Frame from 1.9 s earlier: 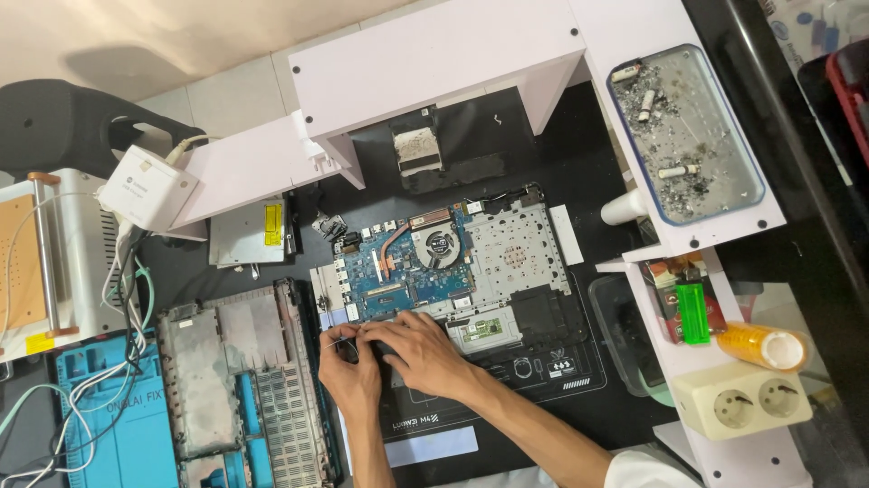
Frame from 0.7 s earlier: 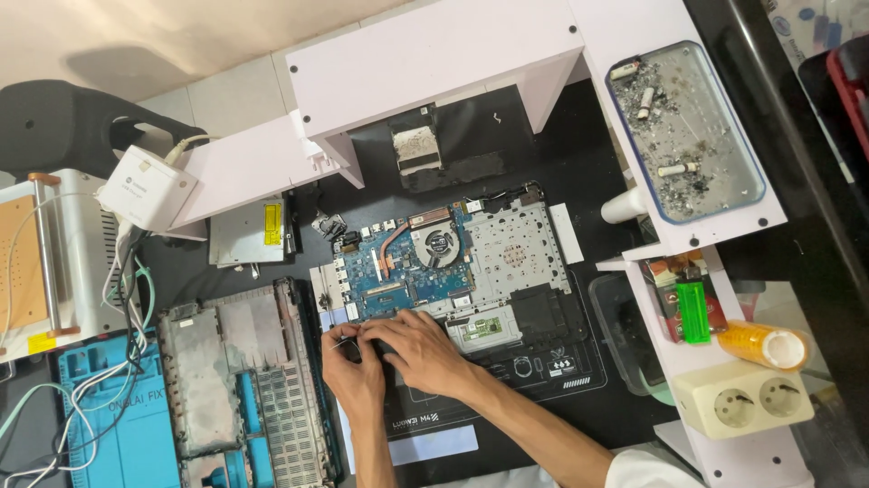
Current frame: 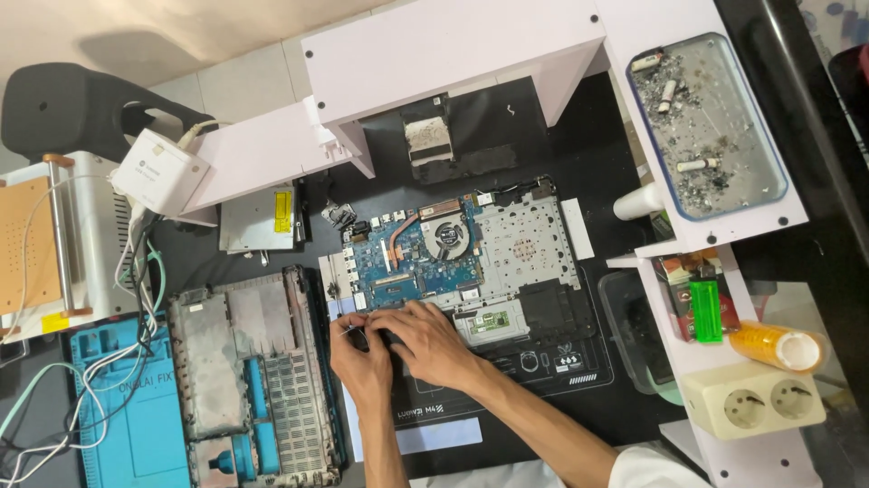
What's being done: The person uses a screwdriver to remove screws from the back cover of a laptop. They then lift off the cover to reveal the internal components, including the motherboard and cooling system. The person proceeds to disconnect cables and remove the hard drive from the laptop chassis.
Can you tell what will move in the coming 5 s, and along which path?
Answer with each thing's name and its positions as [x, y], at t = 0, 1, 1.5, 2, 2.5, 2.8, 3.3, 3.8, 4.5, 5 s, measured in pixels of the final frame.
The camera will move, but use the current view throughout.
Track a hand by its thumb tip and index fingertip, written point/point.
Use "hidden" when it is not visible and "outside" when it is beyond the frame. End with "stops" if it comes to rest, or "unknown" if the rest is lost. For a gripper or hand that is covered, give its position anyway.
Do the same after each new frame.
small black speaker with wire: [357, 339] [357, 338] [358, 341] [358, 342] [358, 342] [360, 345] [356, 357] [368, 358] [377, 374] [331, 379]
left hand: [368, 325]/[361, 321] [368, 324]/[361, 322] [367, 325]/[361, 325] [367, 327]/[360, 325] [368, 327]/[361, 325] [370, 332]/[361, 326] [364, 336]/[355, 337] [390, 344]/[361, 350] [395, 368]/[373, 369] [352, 363]/[332, 371]
right hand: [398, 350]/[375, 326] [397, 349]/[375, 328] [398, 349]/[376, 328] [397, 350]/[376, 328] [397, 350]/[376, 328] [398, 345]/[378, 330] [395, 353]/[377, 330] [402, 351]/[376, 331] [410, 352]/[387, 334] [489, 298]/[483, 281]

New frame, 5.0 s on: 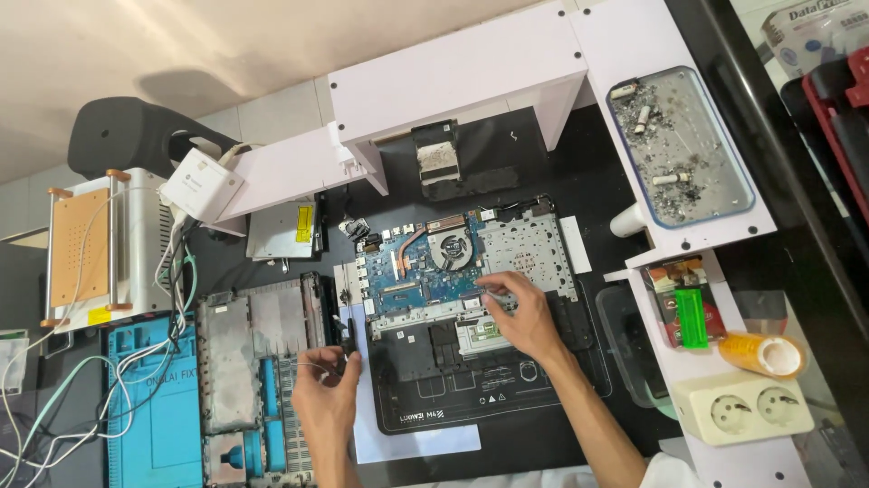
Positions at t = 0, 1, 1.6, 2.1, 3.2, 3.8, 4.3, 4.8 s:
small black speaker with wire: [335, 367] [291, 354] stops
left hand: [355, 353]/[336, 360] [305, 342]/[248, 334] [343, 359]/[332, 352] [466, 322]/[451, 301] [457, 373]/[449, 352] [468, 370]/[465, 357] [469, 371]/[464, 358] [480, 362]/[471, 347]
right hand: [485, 300]/[479, 284] [481, 301]/[479, 267] [477, 308]/[475, 282] [480, 311]/[477, 281] [491, 375]/[484, 349] [496, 370]/[494, 357] [496, 369]/[495, 355] [495, 343]/[497, 303]

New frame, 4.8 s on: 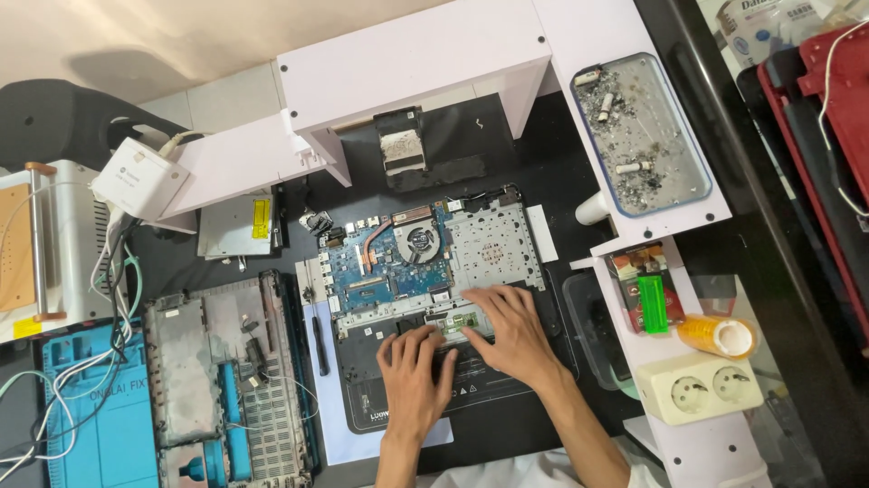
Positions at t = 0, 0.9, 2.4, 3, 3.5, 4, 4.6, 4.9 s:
laptop touchpad module with green circuit board: [459, 324] [459, 332] [433, 373] [238, 389] [226, 392] stops
left hand: [451, 354]/[441, 339] [437, 325]/[436, 318] [419, 374]/[411, 357] [253, 427]/[258, 397] [331, 383]/[326, 370] [425, 326]/[413, 297] [419, 325]/[408, 299] [419, 326]/[406, 303]
right hand: [465, 334]/[465, 294] [482, 317]/[472, 301] [458, 347]/[450, 315] [460, 367]/[451, 348] [452, 371]/[449, 350] [446, 319]/[446, 277] [450, 307]/[455, 267] [448, 283]/[453, 258]

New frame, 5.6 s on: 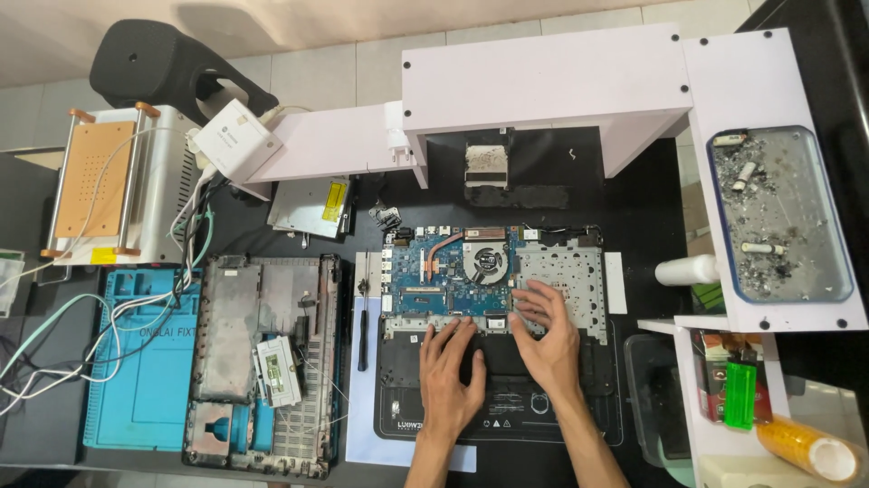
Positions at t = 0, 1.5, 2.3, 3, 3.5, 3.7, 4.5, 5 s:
black screwdriver: [363, 338] [377, 297] [388, 284] [405, 271] [415, 282] stops
left hand: [477, 353]/[473, 324] [366, 304]/[362, 295] [375, 290]/[373, 288] [400, 267]/[390, 268] [384, 285]/[400, 260] [394, 283]/[408, 258] [387, 295]/[406, 265] [380, 298]/[404, 257]
right hand: [513, 316]/[530, 282] [453, 312]/[455, 292] [445, 300]/[447, 284] [443, 302]/[444, 284] [444, 301]/[445, 284] [444, 301]/[447, 286] [447, 294]/[449, 287] [447, 294]/[449, 287]

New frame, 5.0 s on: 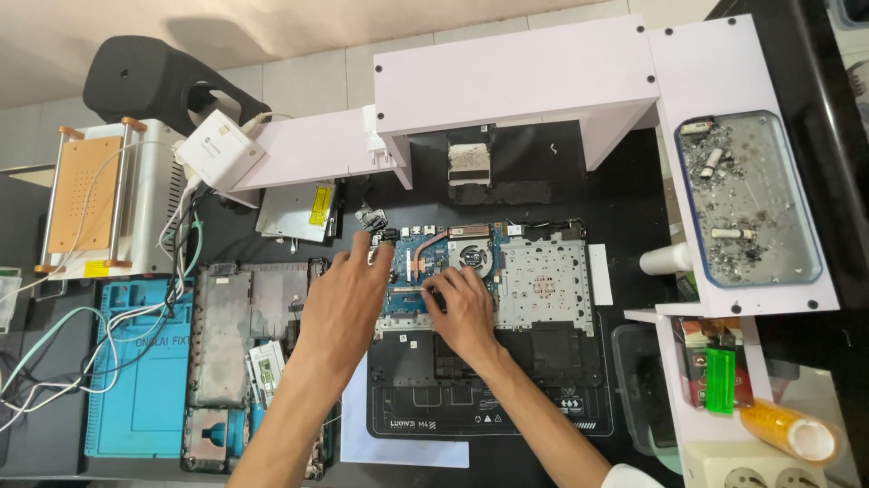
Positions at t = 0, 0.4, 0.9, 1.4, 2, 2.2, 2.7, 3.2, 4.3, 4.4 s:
black screwdriver: [394, 282] [391, 282] [377, 281] [369, 286] [365, 292] [374, 293] [377, 270] [392, 257] [406, 254] [408, 252]
left hand: [356, 298]/[377, 256] [362, 290]/[375, 254] [368, 280]/[354, 279] [359, 287]/[344, 287] [354, 291]/[340, 291] [370, 294]/[356, 294] [371, 273]/[356, 279] [384, 262]/[374, 259] [377, 268]/[387, 249] [375, 274]/[392, 246]
right hand: [427, 292]/[429, 285] [426, 293]/[427, 285] [425, 292]/[428, 283] [421, 296]/[427, 282] [422, 291]/[420, 282] [416, 302]/[407, 284] [431, 286]/[432, 263] [432, 278]/[436, 258] stops

